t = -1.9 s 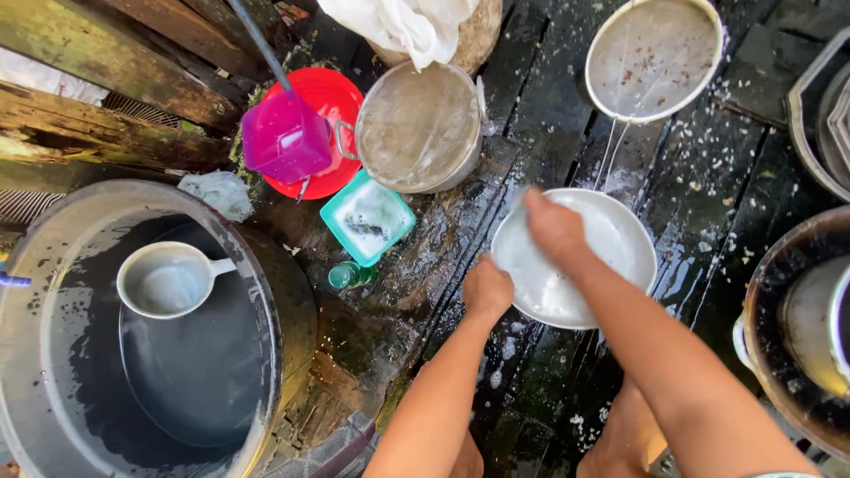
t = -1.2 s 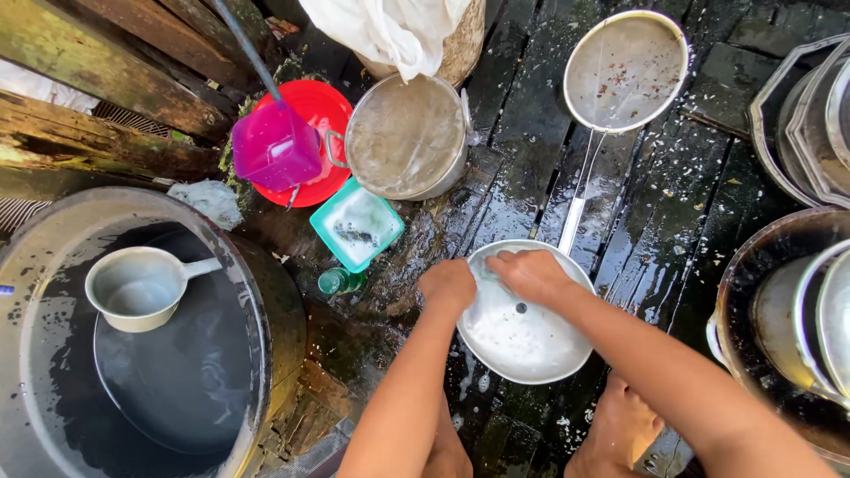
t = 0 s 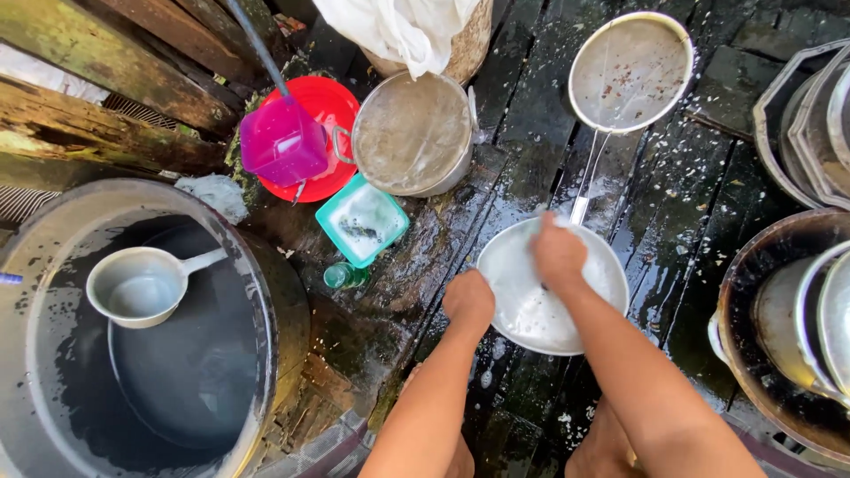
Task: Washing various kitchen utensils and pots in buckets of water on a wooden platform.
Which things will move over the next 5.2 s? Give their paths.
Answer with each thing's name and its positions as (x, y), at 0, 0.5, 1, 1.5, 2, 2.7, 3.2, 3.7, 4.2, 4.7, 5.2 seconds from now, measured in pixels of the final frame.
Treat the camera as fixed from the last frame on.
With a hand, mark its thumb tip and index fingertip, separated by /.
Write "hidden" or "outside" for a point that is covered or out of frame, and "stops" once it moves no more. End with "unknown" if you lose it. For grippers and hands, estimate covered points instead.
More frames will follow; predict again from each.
round aluminium pot lid: (551, 287) (554, 287) (560, 289) (566, 271) (558, 289) (549, 313) (567, 300) (577, 286) (567, 299) (560, 294) (556, 288)
green scouring pad: (530, 234) (527, 234) (496, 266) (527, 224) (494, 273) (499, 274) (513, 265) (517, 256) (513, 259) (501, 268) (495, 279)
left hand: (482, 284)/(477, 287) (485, 288)/(482, 288) (487, 278)/(478, 271) (491, 284)/(481, 271) (492, 282)/(479, 276) (484, 280)/(477, 276) (499, 297)/(490, 292) (502, 299)/(493, 289) (495, 298)/(488, 290) (491, 302)/(486, 294) (495, 291)/(481, 281)
right hand: (530, 239)/(538, 227) (527, 235)/(540, 221) (503, 269)/(502, 254) (518, 236)/(527, 232) (500, 266)/(507, 256) (508, 280)/(507, 265) (515, 260)/(522, 251) (520, 260)/(521, 247) (519, 262)/(526, 251) (510, 270)/(508, 261) (501, 279)/(502, 267)

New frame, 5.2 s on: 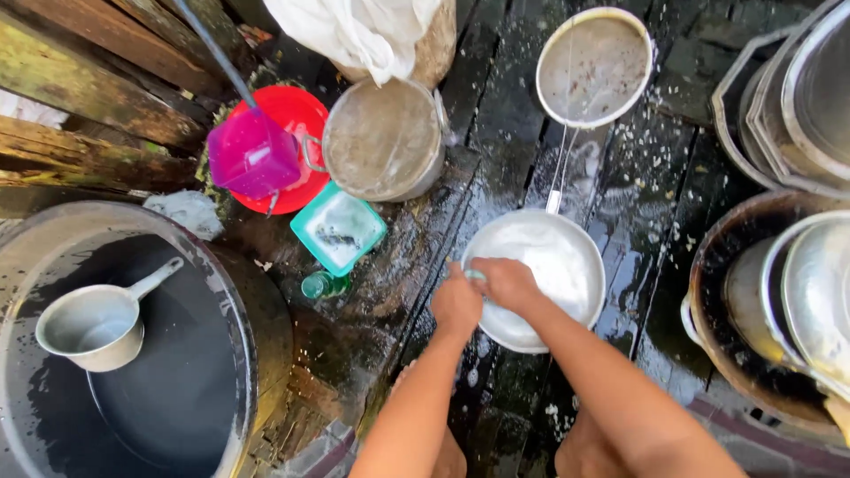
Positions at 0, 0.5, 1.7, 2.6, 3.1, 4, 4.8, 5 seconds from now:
round aluminium pot lid: (533, 280) (533, 286) (543, 286) (539, 290) (539, 288) (514, 295) (539, 297) (544, 295)
green scouring pad: (473, 275) (472, 267) (491, 248) (501, 254) (501, 254) hidden (505, 248) (486, 271)
left hand: (474, 287)/(459, 278) (466, 288)/(459, 270) (470, 286)/(463, 277) (469, 288)/(461, 277) (464, 278)/(459, 276) (456, 284)/(446, 275) (471, 286)/(462, 272) (471, 284)/(465, 273)
right hand: (479, 275)/(479, 263) (484, 268)/(476, 254) (490, 261)/(492, 251) (493, 267)/(502, 251) (502, 263)/(501, 241) (352, 233)/(353, 235) (505, 264)/(505, 243) (499, 272)/(497, 257)

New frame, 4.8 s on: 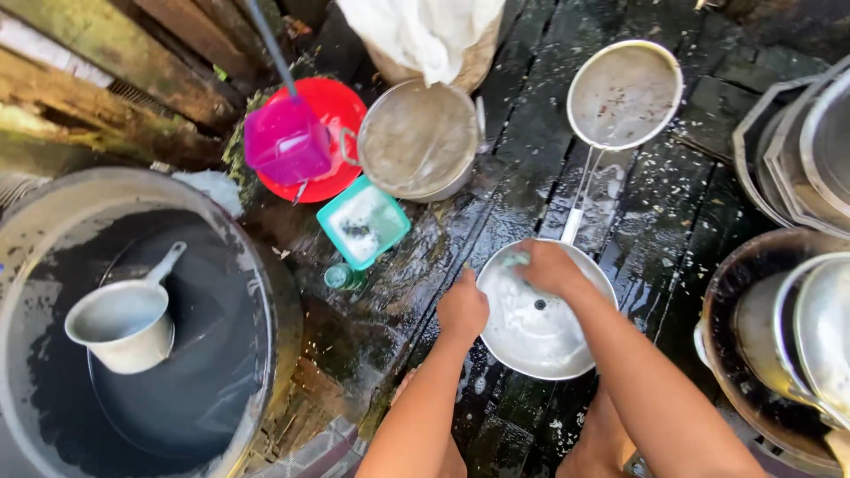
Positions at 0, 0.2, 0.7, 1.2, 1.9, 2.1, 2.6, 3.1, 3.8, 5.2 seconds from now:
round aluminium pot lid: (546, 309) (549, 309) (549, 314) (549, 308) (558, 306) (550, 305) (557, 323) (563, 316) (558, 319) (552, 302)
green scouring pad: (517, 259) (495, 280) (531, 281) (506, 288) (539, 276) (552, 277) (568, 283) (541, 290) (521, 274) (493, 279)
left hand: (479, 292)/(471, 278) (479, 291)/(473, 280) (482, 293)/(475, 281) (482, 283)/(474, 279) (488, 289)/(482, 262) (552, 288)/(547, 260) (554, 295)/(567, 280) (488, 284)/(488, 244) (487, 299)/(479, 298) (489, 294)/(476, 296)
right hand: (515, 274)/(516, 254) (508, 282)/(507, 267) (551, 288)/(545, 280) (510, 305)/(507, 274) (571, 238)/(576, 230) (591, 269)/(610, 278) (590, 270)/(595, 271) (568, 265)/(577, 255) (523, 285)/(524, 266) (503, 290)/(504, 261)

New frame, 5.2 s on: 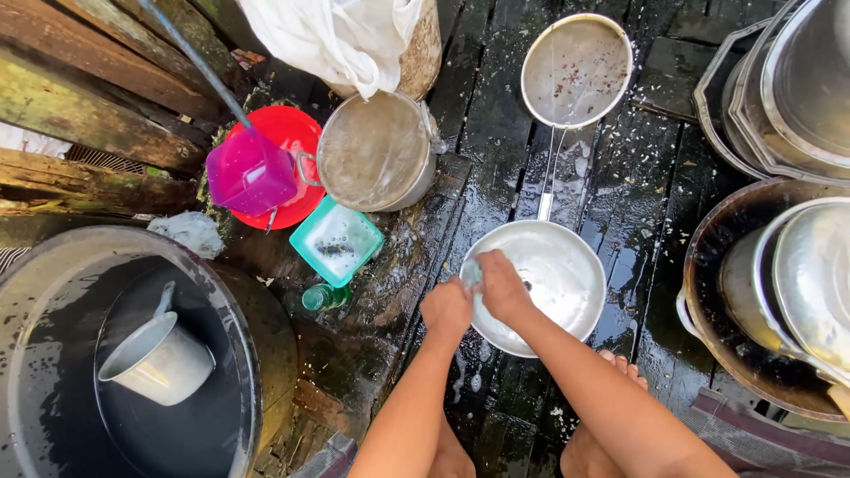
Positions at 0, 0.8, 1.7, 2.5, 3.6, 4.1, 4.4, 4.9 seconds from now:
green scouring pad: (471, 274) (488, 255) (474, 242) (488, 251) (504, 250) (485, 274) (490, 263) (493, 249)
left hand: (470, 289)/(458, 293) (482, 302)/(468, 291) (479, 295)/(472, 300) (481, 292)/(476, 297) (486, 300)/(476, 298) (478, 303)/(474, 295) (482, 306)/(476, 300) (486, 310)/(475, 305)
right hand: (483, 283)/(480, 254) (491, 267)/(495, 250) (480, 244)/(484, 235) (492, 256)/(499, 244) (506, 261)/(508, 248) (492, 282)/(486, 271) (489, 271)/(498, 262) (496, 252)/(504, 246)

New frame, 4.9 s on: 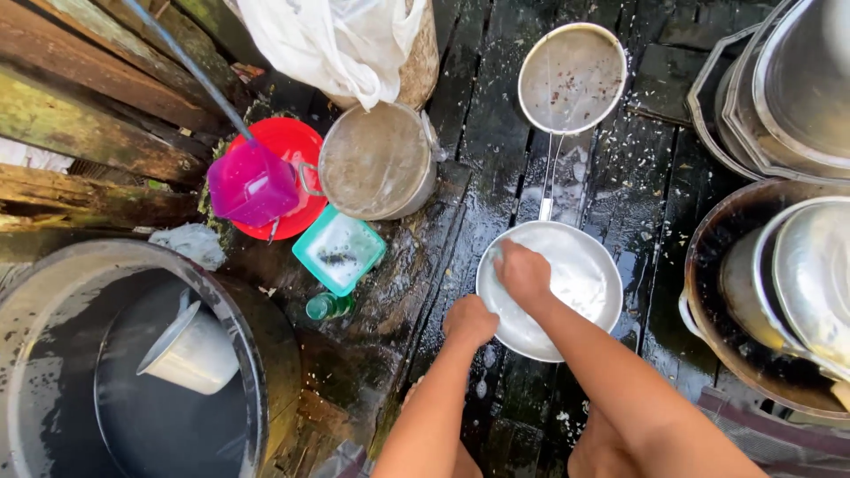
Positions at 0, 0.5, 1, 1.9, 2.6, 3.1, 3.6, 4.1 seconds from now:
round aluminium pot lid: (550, 291) (542, 313) (545, 306) (533, 304) stops
green scouring pad: (495, 254) (485, 275) (490, 270) (519, 248) (518, 248) (520, 247) (515, 253) (514, 254)
left hand: (489, 315)/(479, 310) (471, 314)/(471, 308) (477, 311)/(469, 311) (465, 304)/(458, 304) (478, 320)/(464, 325) (477, 323)/(465, 332) (467, 314)/(464, 329) (484, 311)/(464, 318)
right hand: (498, 257)/(506, 251) (488, 283)/(491, 271) (494, 274)/(498, 267) (517, 250)/(529, 246) (518, 249)/(530, 245) (519, 249)/(533, 245) (512, 258)/(523, 248) (511, 258)/(524, 249)

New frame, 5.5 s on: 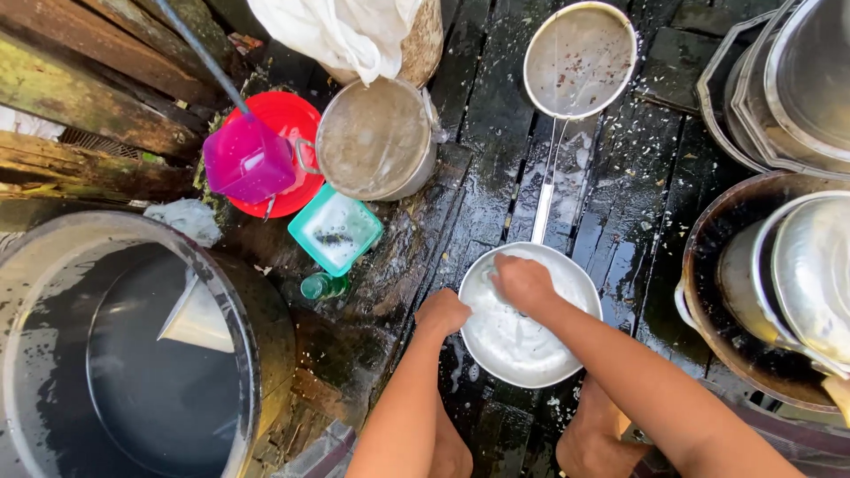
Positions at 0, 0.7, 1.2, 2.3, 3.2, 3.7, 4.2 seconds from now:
round aluminium pot lid: (530, 315) (530, 311) (533, 312) (539, 305) (552, 281) (554, 284) (548, 288)
green scouring pad: (491, 271) (484, 273) (475, 289) (475, 296) (505, 237) (495, 271) (497, 249)
left hand: (465, 312)/(454, 310) (461, 324)/(460, 331) (469, 322)/(462, 318) (480, 317)/(470, 317) (490, 312)/(479, 300) (486, 288)/(474, 281) (481, 297)/(477, 303)
right hand: (491, 279)/(499, 267) (487, 278)/(489, 261) (480, 292)/(480, 277) (481, 285)/(483, 275) (506, 246)/(513, 235) (497, 275)/(496, 260) (498, 258)/(505, 247)

